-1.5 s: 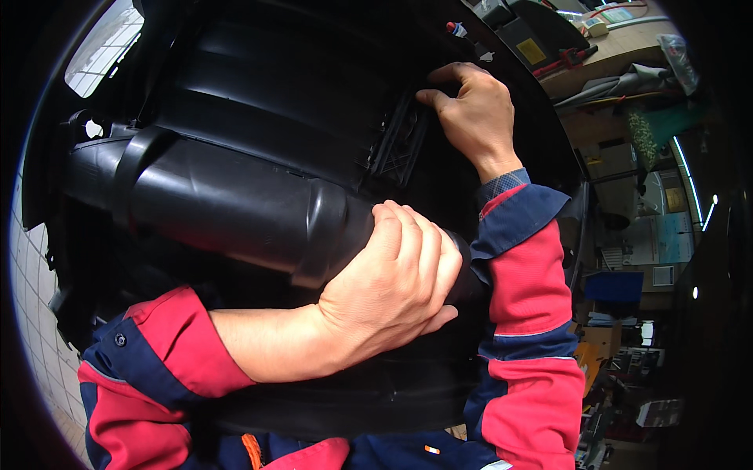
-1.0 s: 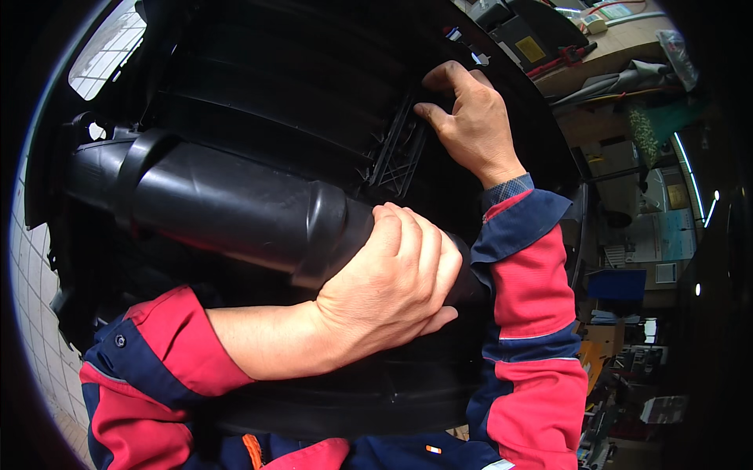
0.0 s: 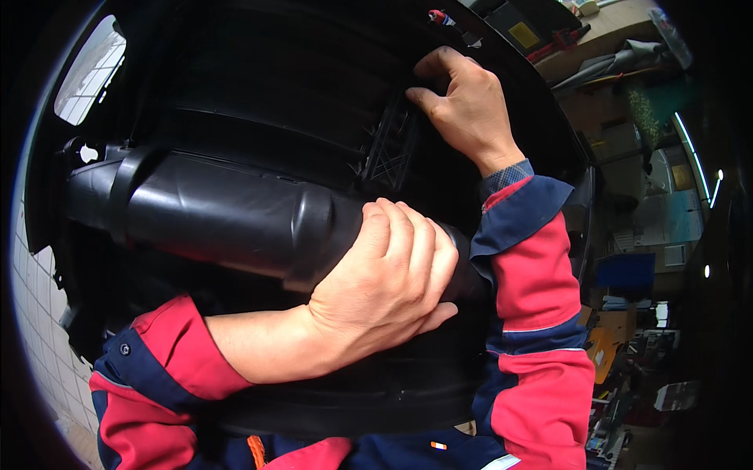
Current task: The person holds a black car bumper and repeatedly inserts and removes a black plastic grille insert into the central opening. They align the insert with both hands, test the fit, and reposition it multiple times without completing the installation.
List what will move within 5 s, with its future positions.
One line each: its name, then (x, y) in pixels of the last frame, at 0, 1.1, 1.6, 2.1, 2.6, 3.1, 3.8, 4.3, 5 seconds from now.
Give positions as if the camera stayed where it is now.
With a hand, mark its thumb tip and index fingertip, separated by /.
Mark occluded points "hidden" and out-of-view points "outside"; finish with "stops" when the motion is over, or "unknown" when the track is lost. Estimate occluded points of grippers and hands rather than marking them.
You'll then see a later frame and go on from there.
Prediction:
black plastic car grille shutter assembly: (335, 233) (324, 230) (357, 229) (359, 227) (344, 230) (395, 283) (415, 313) (410, 303) (418, 313)
left hand: (430, 299)/(418, 223) (424, 300)/(413, 224) (452, 290)/(429, 213) (452, 290)/(429, 213) (431, 300)/(421, 221) (435, 381)/(464, 312) (435, 386)/(478, 339) (425, 380)/(470, 335) (455, 366)/(474, 335)
right hand: (410, 90)/(421, 69) (408, 89)/(416, 66) (425, 86)/(429, 64) (425, 82)/(432, 63) (421, 89)/(429, 67) (505, 174)/(515, 152) (519, 232)/(533, 208) (511, 235)/(524, 210) (520, 233)/(529, 208)

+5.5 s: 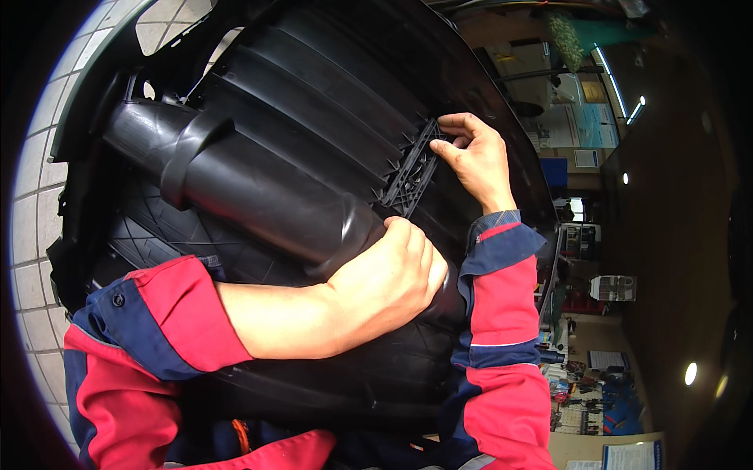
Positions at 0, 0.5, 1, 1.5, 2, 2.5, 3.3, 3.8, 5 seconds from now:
black plastic car grille shutter assembly: (355, 233) (337, 228) (336, 223) (344, 233) (344, 232) (344, 232) (356, 230) (343, 199) (379, 227)
left hand: (405, 276)/(415, 243) (379, 292)/(409, 240) (371, 294)/(407, 240) (395, 275)/(406, 241) (396, 277)/(408, 242) (397, 278)/(408, 245) (351, 290)/(396, 229) (336, 258)/(379, 201) (303, 234)/(366, 182)
right hand: (434, 144)/(441, 121) (425, 139)/(434, 115) (424, 133)/(429, 108) (450, 138)/(436, 126) (445, 142)/(436, 134) (440, 152)/(430, 147) (431, 168)/(436, 157) (404, 136)/(404, 129) (522, 254)/(524, 234)

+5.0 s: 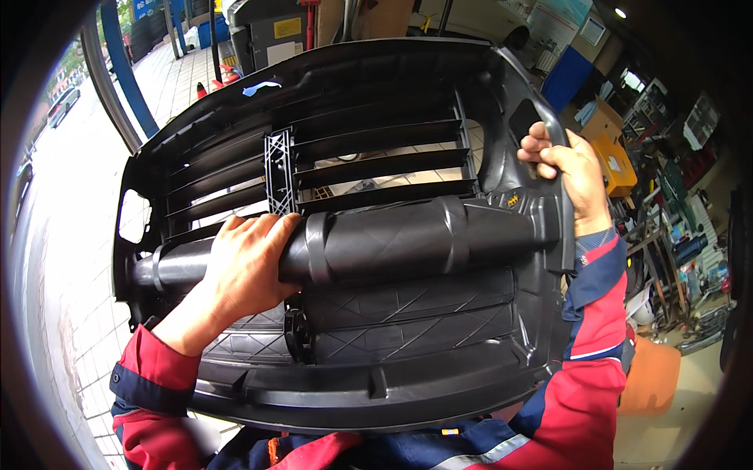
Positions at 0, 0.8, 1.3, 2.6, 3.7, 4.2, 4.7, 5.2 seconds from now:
black plastic car grille shutter assembly: (329, 244) (303, 266) (306, 286) (331, 260) (369, 264) (357, 267) (362, 265) (362, 260)
left hand: (290, 288)/(298, 217) (324, 270)/(301, 229) (338, 296)/(314, 259) (310, 221)/(285, 191) (287, 217)/(271, 222) (297, 215)/(280, 228) (320, 255)/(299, 261) (331, 252)/(307, 254)
right hand: (545, 153)/(528, 131) (454, 212)/(398, 150) (254, 210)/(240, 186) (417, 102)/(410, 111) (403, 100)/(393, 122) (397, 104)/(379, 118) (416, 101)/(395, 112) (416, 104)/(400, 117)

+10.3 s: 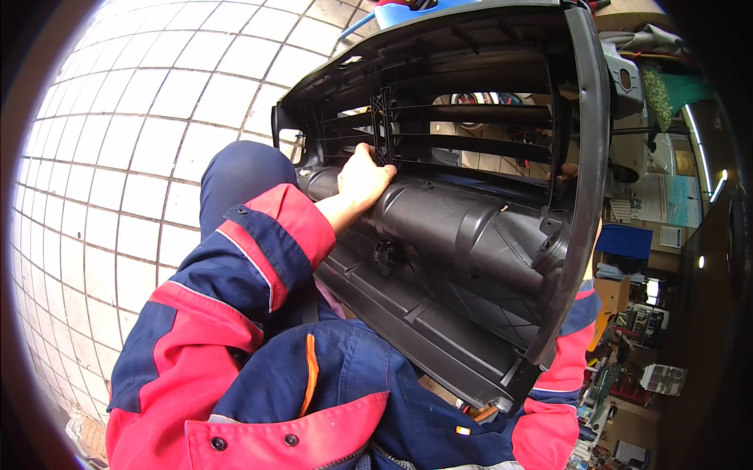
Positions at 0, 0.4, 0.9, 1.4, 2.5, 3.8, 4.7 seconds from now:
left hand: (390, 169)/(366, 150) (392, 171)/(371, 154) (379, 157)/(370, 155) (397, 152)/(370, 150) (403, 140)/(376, 152) (392, 170)/(377, 160) (392, 157)/(373, 154)

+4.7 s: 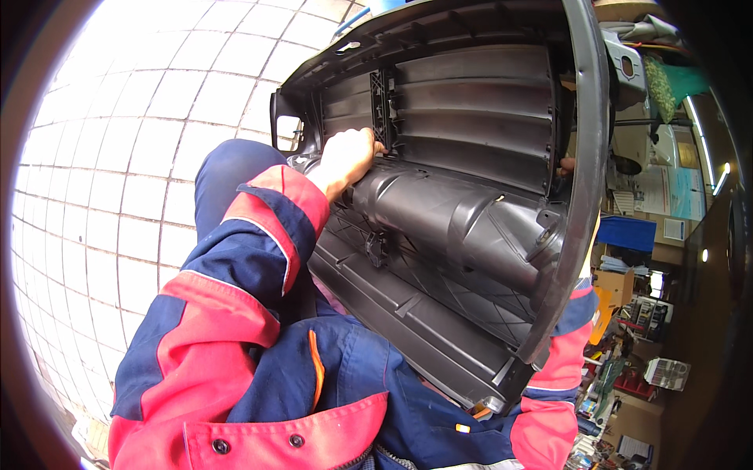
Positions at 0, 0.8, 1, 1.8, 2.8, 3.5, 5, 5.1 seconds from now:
left hand: (384, 146)/(364, 144) (395, 127)/(361, 124) (393, 128)/(364, 127) (392, 127)/(363, 127) (392, 131)/(361, 128) (392, 136)/(362, 131) (377, 95)/(375, 64) (375, 95)/(375, 67)

